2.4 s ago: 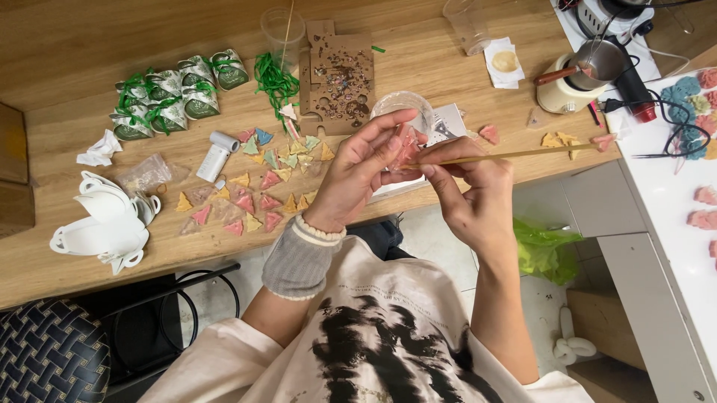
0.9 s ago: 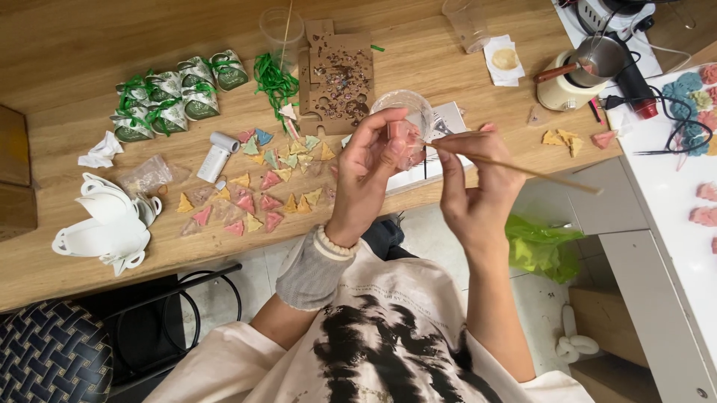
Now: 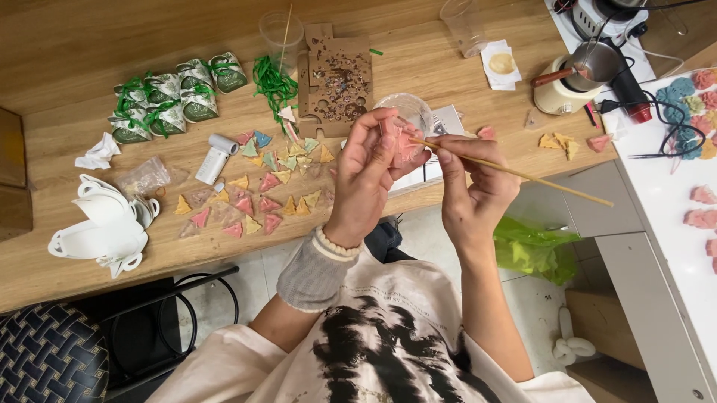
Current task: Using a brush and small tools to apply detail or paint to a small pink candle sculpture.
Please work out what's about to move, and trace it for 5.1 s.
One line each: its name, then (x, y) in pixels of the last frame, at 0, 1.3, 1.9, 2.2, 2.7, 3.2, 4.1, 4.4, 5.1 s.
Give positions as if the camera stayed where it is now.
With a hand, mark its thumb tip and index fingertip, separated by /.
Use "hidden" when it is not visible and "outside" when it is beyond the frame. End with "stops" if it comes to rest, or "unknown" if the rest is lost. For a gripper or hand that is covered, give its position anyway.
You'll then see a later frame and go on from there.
small clear triangular mold: (398, 137) (400, 138) (400, 137) (400, 139) (404, 138) (403, 142) (403, 141) (403, 143) (410, 149)
wooden skewer: (513, 172) (509, 177) (499, 183) (519, 177) (508, 175) (518, 163) (507, 170) (504, 174) (512, 162)
left hand: (389, 137)/(396, 114) (391, 137)/(397, 114) (392, 136)/(398, 113) (390, 138)/(398, 117) (393, 138)/(404, 114) (399, 143)/(407, 118) (397, 141)/(406, 122) (394, 142)/(403, 119) (397, 141)/(416, 120)

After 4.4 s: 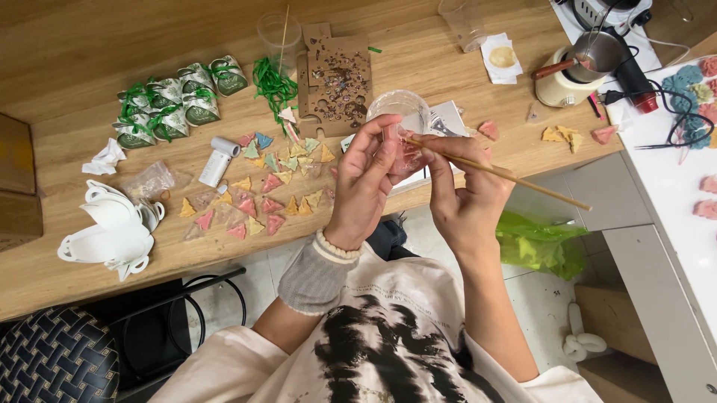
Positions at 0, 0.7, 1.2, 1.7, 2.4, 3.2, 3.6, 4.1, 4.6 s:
pink triangular candle: (403, 152) (407, 154) (383, 154) (391, 141) (402, 123) (395, 128) (386, 120) (370, 132) (399, 147)
small clear triangular mold: (397, 143) (404, 150) (381, 152) (389, 140) (400, 123) hidden hidden (368, 130) (397, 146)
wooden skewer: (497, 172) (506, 160) (570, 117) hidden hidden hidden (550, 81) (469, 138) (434, 123)
small metal fork: (438, 124) (438, 124) (438, 124) (441, 142) (504, 110) (422, 115) (474, 96) (450, 134) hidden
clear plastic cup with wax bits: (400, 113) (400, 113) (400, 113) (396, 146) (390, 135) stops
left hand: (388, 142)/(397, 119) (390, 142)/(409, 120) (370, 144)/(385, 123) (398, 130)/(409, 117) (407, 138)/(403, 82) (401, 136)/(390, 77) (398, 129)/(388, 96) (359, 128)/(374, 128) (392, 142)/(397, 136)
right hand: (428, 148)/(428, 142) (433, 137)/(434, 133) (498, 106)/(495, 106) (461, 154)/(473, 168) (516, 118)/(509, 126) (468, 121)/(463, 128) (500, 115)/(493, 130) (455, 147)/(464, 164) (408, 152)/(405, 140)

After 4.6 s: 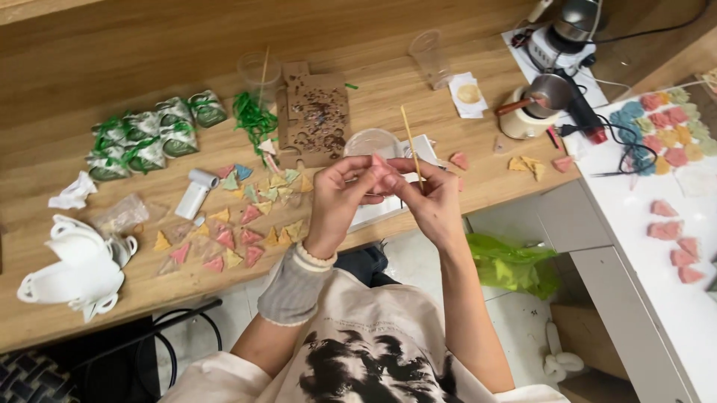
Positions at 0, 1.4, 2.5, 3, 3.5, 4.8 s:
pink triangular candle: (381, 171) (379, 161) (395, 165) (383, 150) (393, 158) (369, 152)
small clear triangular mold: (379, 170) (376, 159) (360, 173) (251, 230) hidden hidden
wooden skewer: (412, 149) (420, 146) (448, 127) (407, 112) (425, 119) (466, 144)
left hand: (374, 167)/(379, 161) (386, 176)/(367, 170) (371, 186)/(361, 163) (260, 239)/(254, 221) (303, 187)/(276, 168) (364, 170)/(366, 133)
right hand: (389, 176)/(386, 164) (396, 167)/(396, 158) (407, 159)/(408, 155) (390, 137)/(391, 137) (400, 148)/(402, 147) (440, 167)/(448, 170)

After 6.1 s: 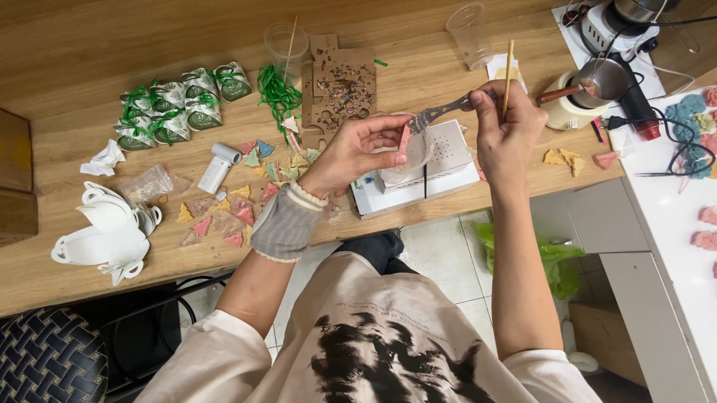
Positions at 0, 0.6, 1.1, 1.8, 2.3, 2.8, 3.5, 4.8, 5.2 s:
pink triangular candle: (403, 139) (399, 125) (398, 128) (396, 126) (394, 114) (396, 119) (400, 123) (400, 124) (437, 91)
wooden skewer: (507, 84) (516, 95) (504, 90) (498, 95) (519, 88) (502, 91) (495, 88) (432, 138) (592, 121)
small metal fork: (444, 110) (437, 130) (438, 126) (441, 121) (442, 121) (439, 123) (449, 131) (457, 152) (457, 152)
clear plastic cup with wax bits: (402, 152) (402, 152) (402, 152) (402, 152) (402, 152) (402, 152) (402, 152) (404, 144) (553, 117)
left hand: (402, 163)/(411, 118) (398, 151)/(398, 107) (399, 153)/(400, 110) (392, 148)/(395, 108) (397, 129)/(406, 108) (401, 140)/(398, 134) (409, 143)/(408, 126) (411, 137)/(405, 114) (444, 109)/(446, 82)
right hand: (477, 89)/(478, 95) (473, 112)/(474, 115) (473, 106)/(474, 112) (475, 106)/(477, 112) (480, 104)/(479, 111) (472, 102)/(476, 109) (475, 117)/(476, 126) (393, 180)/(427, 139) (543, 145)/(571, 117)

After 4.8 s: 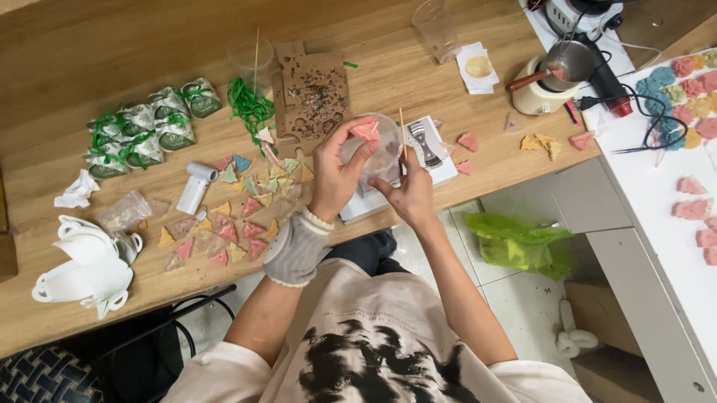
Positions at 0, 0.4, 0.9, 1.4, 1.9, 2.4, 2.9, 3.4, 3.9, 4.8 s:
pink triangular candle: (365, 131) (395, 96) (387, 130) (385, 132) (385, 131) (383, 131) (382, 131) (363, 134) (295, 140) (335, 123)
wooden skewer: (402, 140) (571, 96) hidden hidden hidden hidden hidden hidden (414, 148) (423, 141)
clear plastic cup with wax bits: (373, 150) (515, 108) (618, 70) (605, 67) (599, 69) (595, 73) (600, 80) (600, 57) (383, 153) (370, 153)
left hand: (377, 143)/(369, 120) (403, 114)/(402, 86) (392, 136)/(395, 122) (387, 135)/(389, 124) (385, 134)/(390, 125) (383, 135)/(388, 125) (382, 134)/(388, 124) (364, 136)/(370, 126) (289, 147)/(295, 130) (334, 125)/(342, 112)
right hand: (369, 185)/(398, 142) (510, 136)/(534, 105) (640, 61)/(632, 81) (636, 54)/(623, 71) (631, 64)/(610, 84) (617, 75)/(601, 98) (621, 81)/(601, 102) (616, 70)/(590, 84) (383, 174)/(398, 155) (402, 179)/(424, 141)

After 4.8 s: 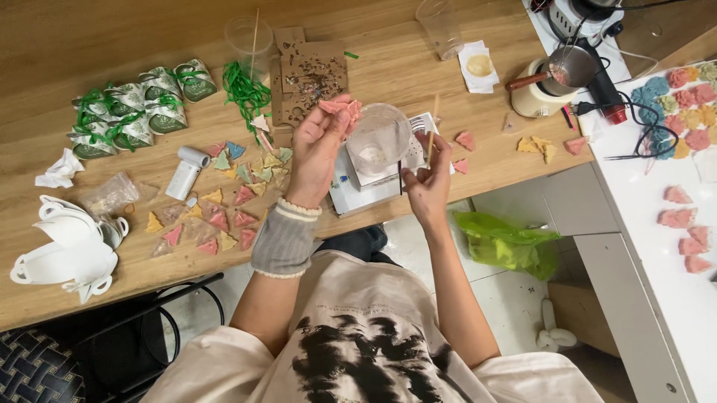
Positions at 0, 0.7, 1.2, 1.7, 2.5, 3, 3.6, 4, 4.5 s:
pink triangular candle: (342, 110) (342, 109) (351, 111) (362, 114) (369, 126) (367, 123) (374, 136) (367, 143) (369, 136)
wooden skewer: (432, 132) hidden hidden (415, 162) stops
thin black brush: (400, 177) (400, 177) (400, 177) (398, 171) (494, 122) (453, 129) (460, 128) (447, 126) (444, 130)
left hand: (342, 111)/(350, 98) (342, 114)/(348, 97) (354, 118)/(360, 101) (364, 125)/(370, 106) (373, 140)/(377, 115) (374, 139)/(378, 111) (378, 153)/(394, 116) (375, 155)/(401, 111) (371, 155)/(391, 108)
right hand: (404, 171)/(428, 134) (414, 166)/(421, 138) (422, 196)/(396, 166) (415, 181)/(396, 168) (512, 128)/(506, 124) (469, 128)/(459, 127) (472, 122)/(463, 123) (464, 117)/(456, 119) (459, 121)/(452, 124)

